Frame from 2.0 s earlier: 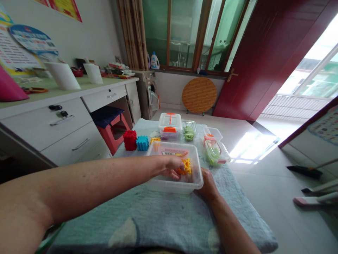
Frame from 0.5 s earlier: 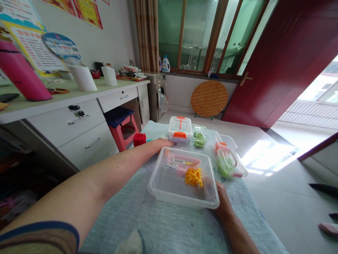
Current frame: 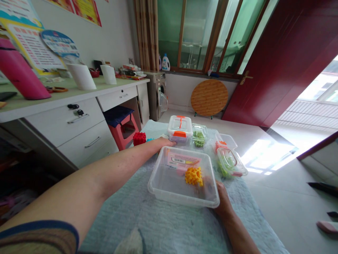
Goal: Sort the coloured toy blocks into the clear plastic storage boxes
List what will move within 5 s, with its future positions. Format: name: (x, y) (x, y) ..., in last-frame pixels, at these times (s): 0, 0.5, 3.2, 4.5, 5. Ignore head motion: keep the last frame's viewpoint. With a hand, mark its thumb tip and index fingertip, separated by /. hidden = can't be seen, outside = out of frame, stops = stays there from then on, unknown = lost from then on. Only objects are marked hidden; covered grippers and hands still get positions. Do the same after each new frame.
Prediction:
yellow toy block: hidden (169, 143) (183, 189) (195, 189) (195, 189)
left hand: (179, 148)/(179, 144) (170, 150)/(176, 142) (188, 192)/(192, 191) (146, 153)/(161, 139) (156, 152)/(162, 142)

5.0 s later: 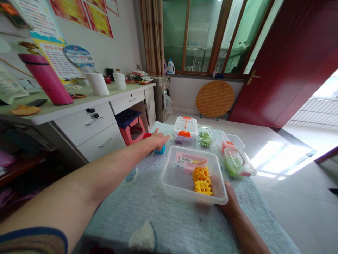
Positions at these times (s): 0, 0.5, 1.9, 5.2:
blue toy block: (161, 147) (163, 141) (189, 179) (192, 178)
left hand: (164, 151)/(169, 142) (159, 142)/(170, 134) (188, 177)/(198, 163) (191, 188)/(201, 169)
right hand: (211, 188)/(210, 189) (210, 187)/(209, 188) (209, 186)/(208, 187) (220, 187)/(218, 181)

